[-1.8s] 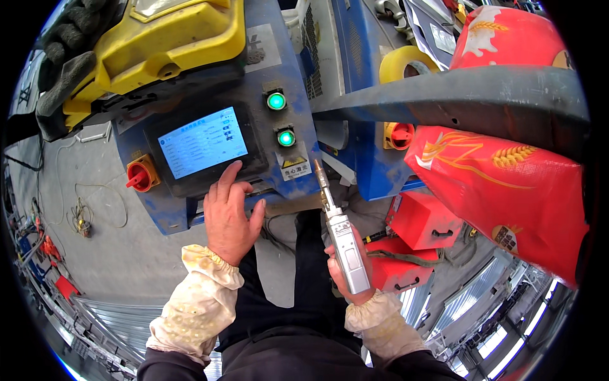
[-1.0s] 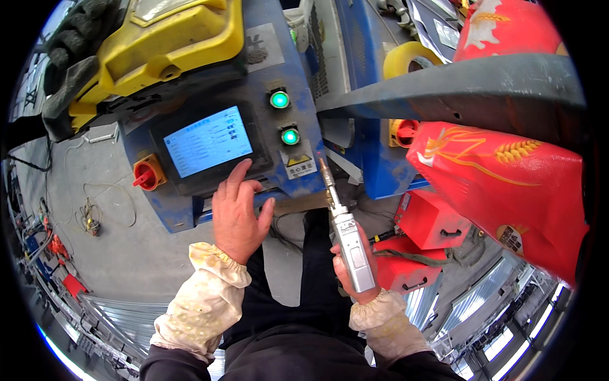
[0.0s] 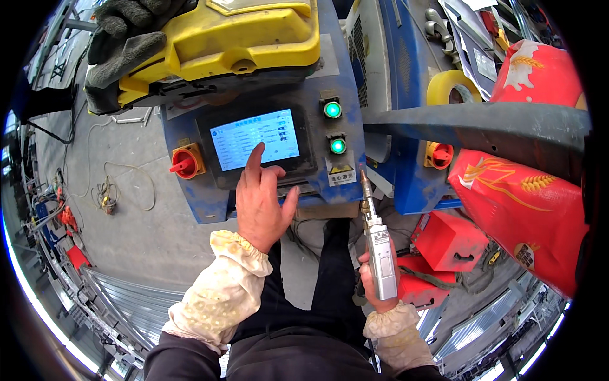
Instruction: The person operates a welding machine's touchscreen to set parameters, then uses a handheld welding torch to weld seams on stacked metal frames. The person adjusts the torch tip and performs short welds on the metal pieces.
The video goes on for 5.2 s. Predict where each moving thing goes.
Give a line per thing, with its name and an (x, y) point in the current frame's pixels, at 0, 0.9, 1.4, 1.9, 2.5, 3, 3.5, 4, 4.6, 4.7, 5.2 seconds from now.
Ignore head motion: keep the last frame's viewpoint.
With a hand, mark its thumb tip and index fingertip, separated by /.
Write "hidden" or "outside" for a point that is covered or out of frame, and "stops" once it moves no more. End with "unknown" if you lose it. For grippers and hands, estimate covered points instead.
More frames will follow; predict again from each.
left hand: (290, 191)/(278, 175) (280, 186)/(267, 172) (281, 187)/(267, 173) (280, 176)/(266, 163) (278, 175)/(264, 160) (275, 174)/(262, 163) (292, 180)/(281, 168) (300, 184)/(291, 171) (303, 190)/(295, 176) (298, 194)/(289, 180) (272, 179)/(261, 168)

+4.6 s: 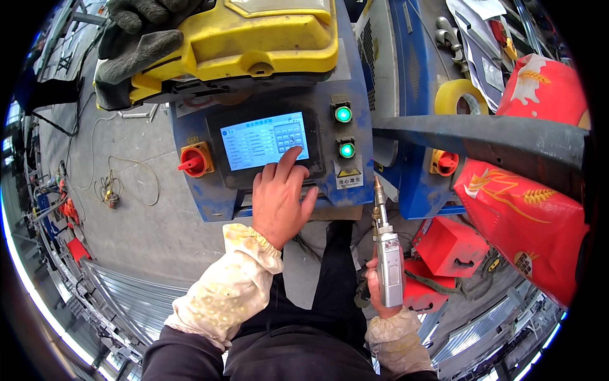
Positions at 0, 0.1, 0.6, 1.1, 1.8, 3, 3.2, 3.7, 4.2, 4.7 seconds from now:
left hand: (311, 192)/(303, 178) (305, 196)/(298, 182) (281, 180)/(270, 169) (281, 177)/(270, 166) (284, 177)/(274, 165) (294, 185)/(284, 173) (294, 185)/(285, 173) (299, 190)/(292, 178) (305, 190)/(299, 177) (304, 197)/(298, 184)

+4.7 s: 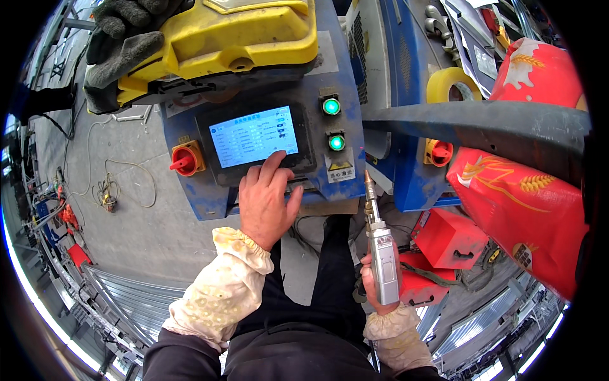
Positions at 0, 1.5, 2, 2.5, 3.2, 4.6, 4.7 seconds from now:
silver handheld welding torch with cable: (383, 251) (407, 284) (439, 356) outside outside outside outside
left hand: (295, 192)/(288, 179) (357, 234)/(361, 227) (400, 338)/(404, 335) outside unknown
right hand: (363, 271)/(387, 237) (392, 314)/(392, 293) outside/(418, 365) outside outside outside outside

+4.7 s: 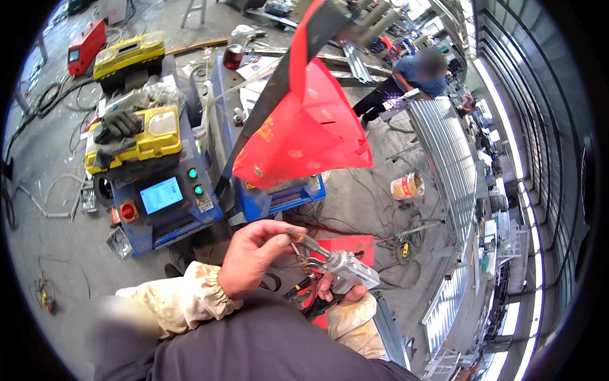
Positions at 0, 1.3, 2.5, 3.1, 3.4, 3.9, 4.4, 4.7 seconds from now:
silver handheld welding torch with cable: (344, 266) (319, 269) (302, 263) (288, 266) (267, 255) (244, 243) (233, 251) (231, 253)
left hand: (283, 234)/(292, 231) (251, 243)/(253, 242) (267, 224)/(263, 219) (255, 225)/(251, 214) (233, 235)/(225, 225) (214, 282)/(210, 279) (204, 298)/(201, 295) (201, 302)/(199, 300)
right hand: (368, 294)/(322, 278) (339, 299)/(303, 272) (302, 294)/(287, 277) (276, 293)/(274, 268) (258, 278)/(264, 246) (242, 258)/(246, 234) (230, 262)/(236, 239) (227, 265)/(234, 241)

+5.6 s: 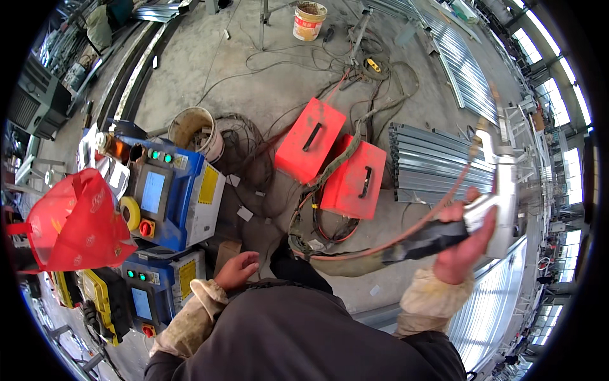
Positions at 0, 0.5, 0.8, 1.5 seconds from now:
silver handheld welding torch with cable: (501, 186) (564, 134) (521, 78) (443, 21)
left hand: (257, 266)/(257, 257) (261, 196)/(260, 192) (232, 131)/(230, 133) (222, 78)/(224, 83)
right hand: (495, 208)/(479, 184) (573, 136)/(569, 123) unknown

